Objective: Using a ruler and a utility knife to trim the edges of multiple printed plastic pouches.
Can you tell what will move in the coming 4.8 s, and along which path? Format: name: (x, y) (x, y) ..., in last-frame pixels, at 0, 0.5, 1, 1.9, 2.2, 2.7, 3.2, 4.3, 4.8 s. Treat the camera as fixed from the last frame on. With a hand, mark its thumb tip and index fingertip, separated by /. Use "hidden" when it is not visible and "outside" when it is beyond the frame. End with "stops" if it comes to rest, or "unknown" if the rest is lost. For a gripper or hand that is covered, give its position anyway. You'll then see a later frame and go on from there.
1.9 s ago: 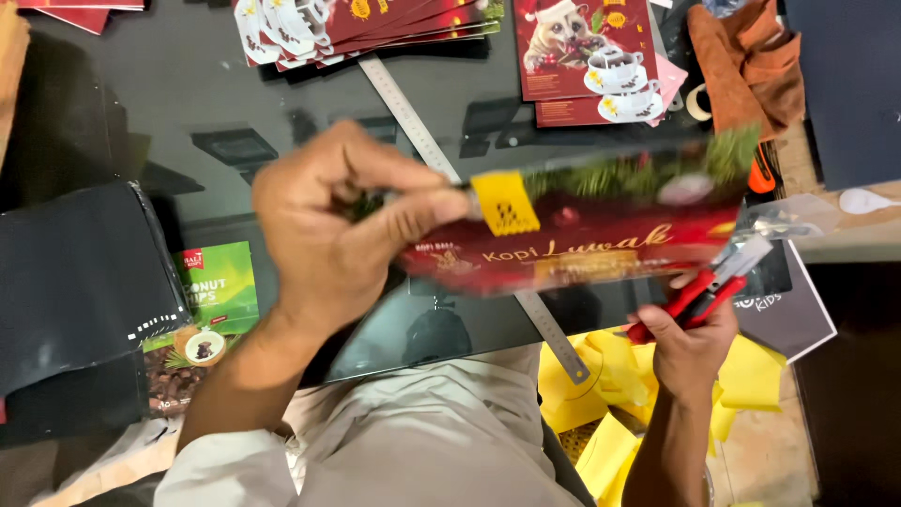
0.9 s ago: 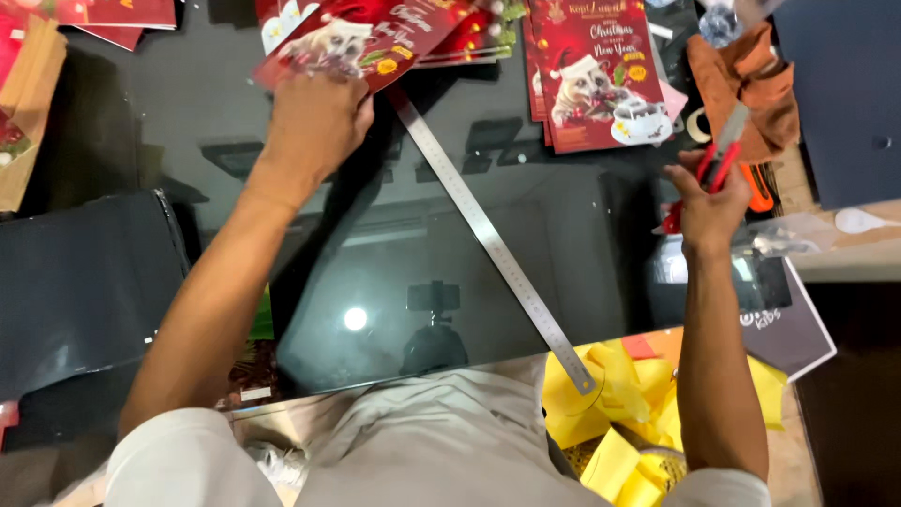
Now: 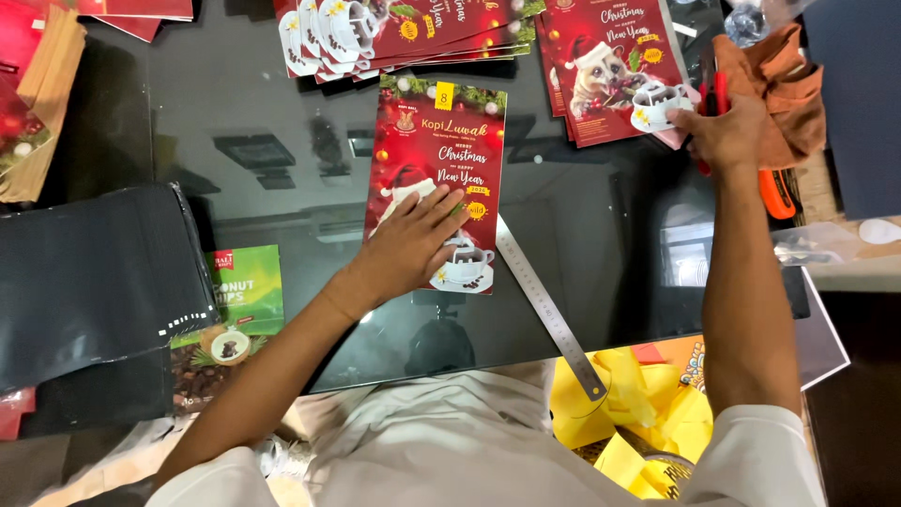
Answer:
red utility knife: (712, 107) hidden hidden (563, 381) (563, 363) (563, 365) (564, 364) (448, 145) (538, 354)
steel ruler: (504, 239) (504, 239) (504, 239) (469, 253) (472, 241) (471, 237) stops
red Christmas coffee pouch: (614, 56) (697, 33) (804, 4) (757, 43) stops
red Christmas coffee pouch: (435, 183) (426, 200) (401, 227) stops
left hand: (455, 251)/(468, 214) (463, 266)/(466, 223) (451, 253)/(441, 205) (430, 187)/(430, 134) (469, 212)/(440, 133) (472, 211)/(434, 129) (471, 211)/(433, 129) (469, 233)/(437, 137) (477, 234)/(440, 132)

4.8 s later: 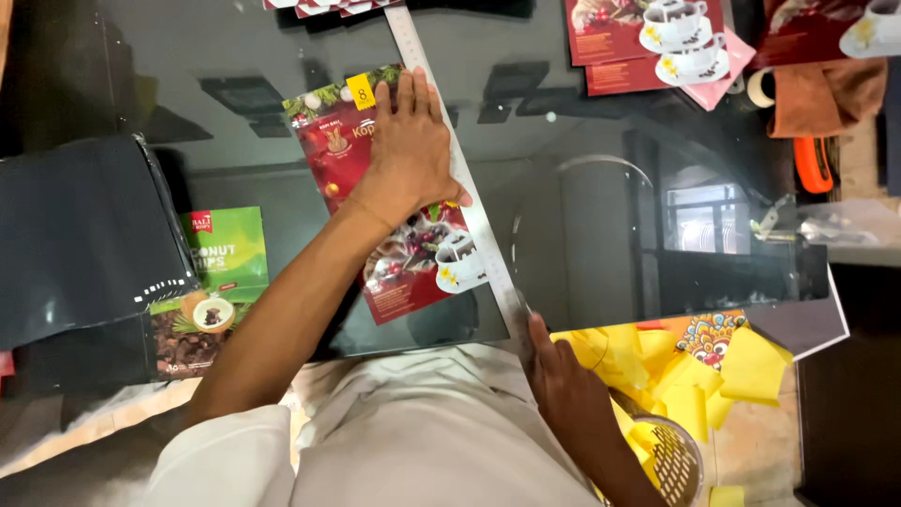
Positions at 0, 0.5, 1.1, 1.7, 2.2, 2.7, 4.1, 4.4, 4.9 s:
red utility knife: (532, 335) (667, 358) (561, 339) (539, 343) (541, 343) (541, 341) (633, 372) (549, 348) (602, 302)
steel ruler: (469, 204) (471, 213) (479, 226) (463, 220) (463, 216) (464, 215) (465, 217) (467, 224) (512, 239)
red Christmas coffee pouch: (390, 194) (391, 196) (350, 255) (346, 241) (347, 237) (346, 237) (346, 241) (348, 246) (354, 177)
left hand: (473, 205)/(434, 87) (551, 436)/(561, 441) (435, 241)/(418, 230) (476, 239)/(448, 154) (479, 237)/(448, 150) (479, 238)/(447, 151) (498, 304)/(535, 266) (472, 332)/(465, 260) (200, 274)/(140, 186)
right hand: (537, 362)/(532, 318) (638, 354)/(644, 354) (534, 354)/(542, 332) (516, 356)/(526, 321) (518, 353)/(525, 322) (519, 355)/(526, 323) (604, 382)/(617, 370) (537, 362)/(538, 341) (571, 327)/(584, 303)

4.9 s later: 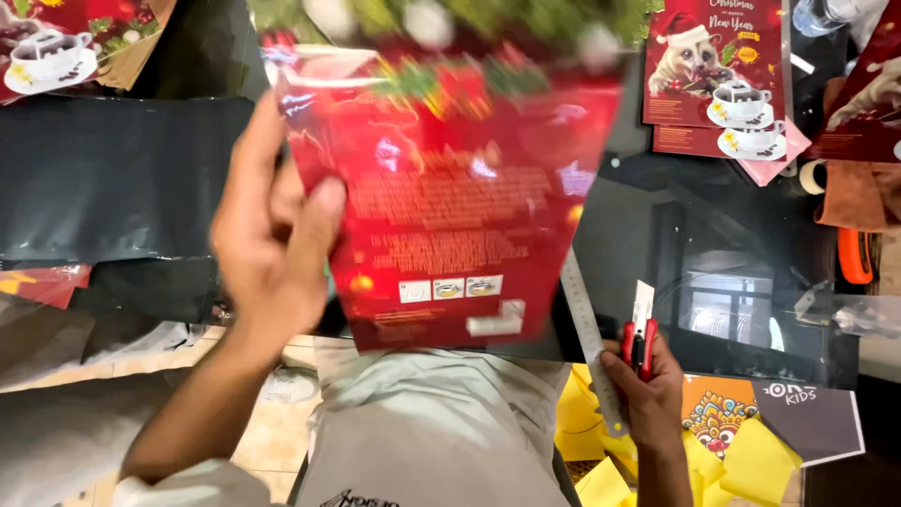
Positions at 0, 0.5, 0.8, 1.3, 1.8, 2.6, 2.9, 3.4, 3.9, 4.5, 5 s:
red utility knife: (641, 338) (598, 359) (579, 368) (577, 365) (578, 366) (573, 359) (566, 181) (524, 164) (578, 404) (640, 384) (623, 347)
steel ruler: (566, 261) (529, 242) (520, 237) (523, 226) (523, 225) (524, 225) (523, 233) (519, 237) (523, 235) (527, 250) (555, 237)
red Christmas coffee pouch: (448, 169) (443, 232) (453, 221) (453, 216) (455, 217) (457, 215) (456, 222) (453, 223) (452, 220) (455, 219) (399, 321)
left hand: (345, 204)/(313, 124) (489, 196)/(500, 144) (506, 183)/(518, 140) (530, 242)/(518, 134) (530, 242)/(515, 132) (528, 242)/(515, 132) (524, 243)/(515, 131) (513, 237)/(514, 139) (524, 239)/(512, 133) (565, 351)/(576, 344) (418, 394)/(439, 376)
right hand: (606, 356)/(621, 336) (564, 372)/(580, 352) (552, 377)/(565, 363) (549, 374)/(563, 362) (550, 375)/(563, 364) (560, 371)/(571, 362) (559, 214)/(572, 164) (516, 183)/(532, 138) (573, 420)/(577, 382) (619, 392)/(622, 375) (604, 359)/(607, 340)

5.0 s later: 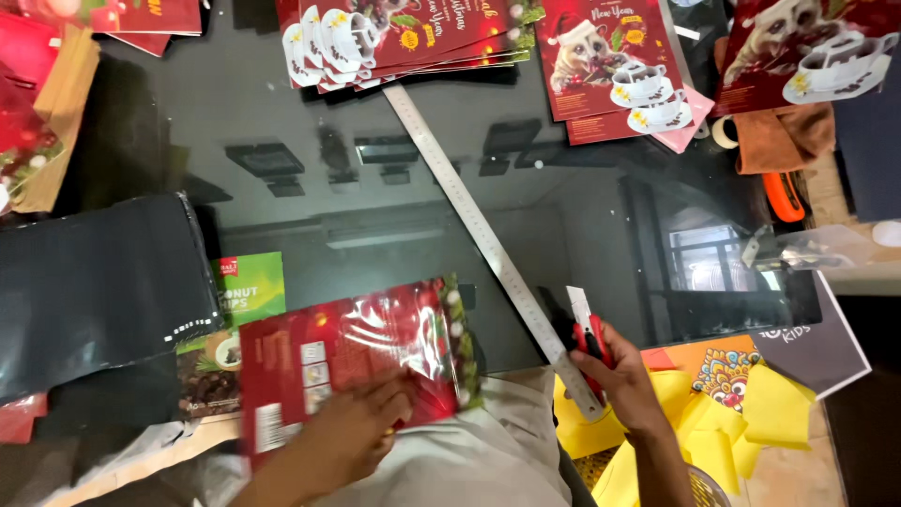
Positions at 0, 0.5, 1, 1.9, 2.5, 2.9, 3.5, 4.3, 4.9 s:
red utility knife: (588, 337) (601, 332) (597, 330) (546, 369) (545, 370) (544, 368) (540, 370) (447, 203) (540, 405)
steel ruler: (493, 249) (496, 245) (495, 251) (454, 259) (450, 251) (450, 252) (449, 251) (457, 263) (452, 251)
red Christmas coffee pouch: (359, 369) (628, 39) (582, 104) stops
red Christmas coffee pouch: (422, 25) (422, 25) (377, 191) (339, 278) (351, 270) stops
left hand: (395, 436)/(410, 413) outside (426, 259)/(437, 237) (452, 264)/(433, 200) (471, 281)/(432, 199) (473, 287)/(433, 199) (473, 288)/(431, 199) (469, 293)/(436, 201) (477, 288)/(435, 197)
right hand: (572, 353)/(573, 333) (575, 347)/(576, 344) (570, 350)/(568, 327) (521, 382)/(527, 350) (519, 387)/(525, 351) (520, 386)/(526, 351) (520, 388)/(528, 350) (455, 227)/(445, 184) (537, 423)/(539, 381)

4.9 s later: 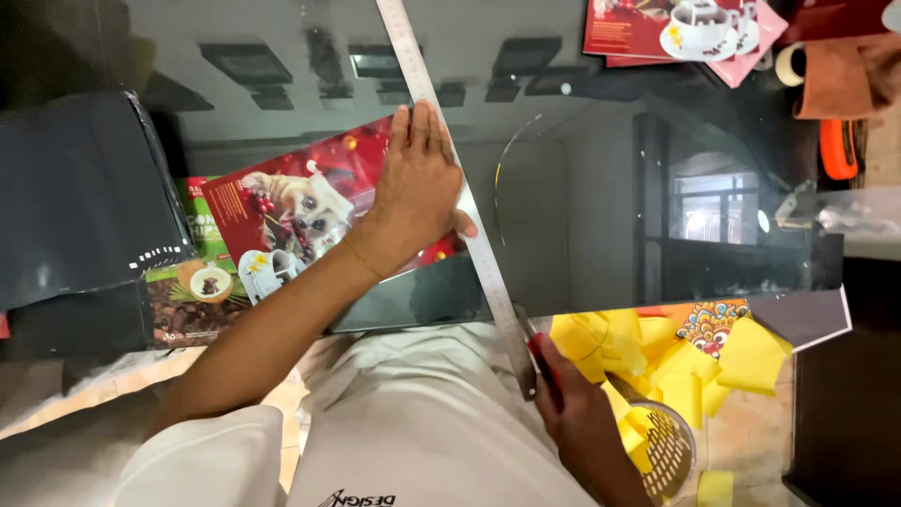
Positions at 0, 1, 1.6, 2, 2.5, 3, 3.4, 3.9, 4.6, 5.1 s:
red utility knife: (539, 359) (540, 321) (542, 321) (541, 322) (542, 322) (543, 322) (555, 299) (427, 86) (527, 341) (638, 329)
steel ruler: (458, 190) (454, 204) (449, 197) (447, 196) (449, 197) (449, 198) (449, 197) (455, 199) (452, 198) (459, 209)
red Christmas coffee pouch: (335, 208) (369, 203) (372, 198) (372, 196) (372, 197) (371, 198) (370, 200) (373, 201) (370, 201) (377, 206)
left hand: (483, 233)/(443, 124) (411, 157)/(414, 89) (448, 193)/(410, 85) (448, 194)/(407, 83) (449, 192)/(411, 85) (457, 211)/(409, 83) (458, 209)/(409, 81) (450, 207)/(415, 86) (461, 204)/(420, 84) (544, 399)/(558, 399)
right hand: (535, 378)/(541, 335) (517, 340)/(531, 313) (516, 339)/(530, 313) (514, 340)/(530, 316) (515, 340)/(531, 316) (515, 342)/(530, 316) (536, 315)/(549, 283) (433, 114)/(419, 62) (525, 370)/(527, 327) (599, 331)/(609, 325)

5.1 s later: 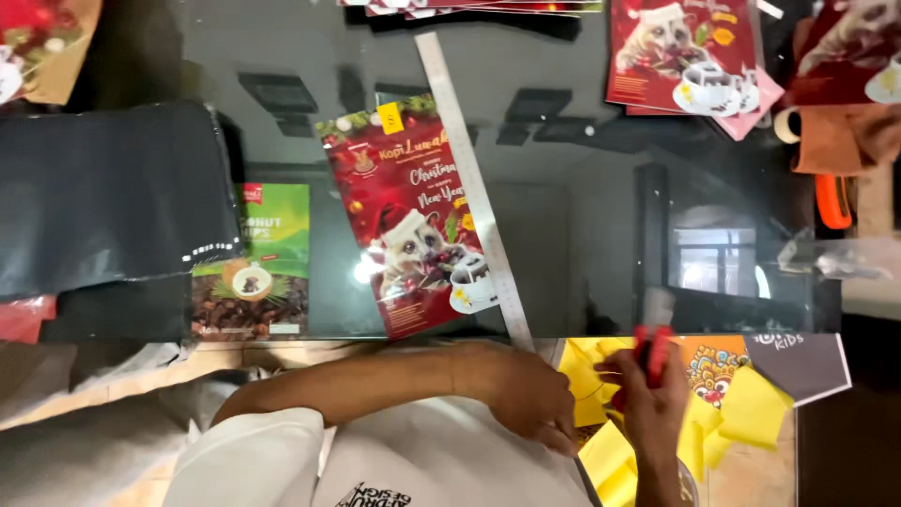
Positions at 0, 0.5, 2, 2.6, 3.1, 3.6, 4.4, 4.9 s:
red utility knife: (650, 346) (617, 307) (601, 326) (560, 341) (560, 340) (561, 339) (478, 115) (546, 356)
steel ruler: (486, 225) (523, 222) (518, 221) (484, 217) (484, 215) (487, 215) (491, 219) (489, 223)
red Christmas coffee pouch: (412, 215) (416, 291) (421, 222) (418, 200) stops
left hand: (560, 408)/(572, 411) (470, 361)/(494, 313) (434, 192)/(425, 126) (495, 214)/(462, 106) (498, 216)/(463, 104) (498, 218)/(465, 103) (475, 199)/(470, 105) (493, 221)/(467, 108)
right hand: (613, 347)/(623, 342) (590, 332)/(599, 312) (572, 347)/(582, 320) (534, 352)/(546, 323) (533, 352)/(546, 323) (534, 353)/(547, 324) (484, 136)/(477, 92) (540, 382)/(546, 338)

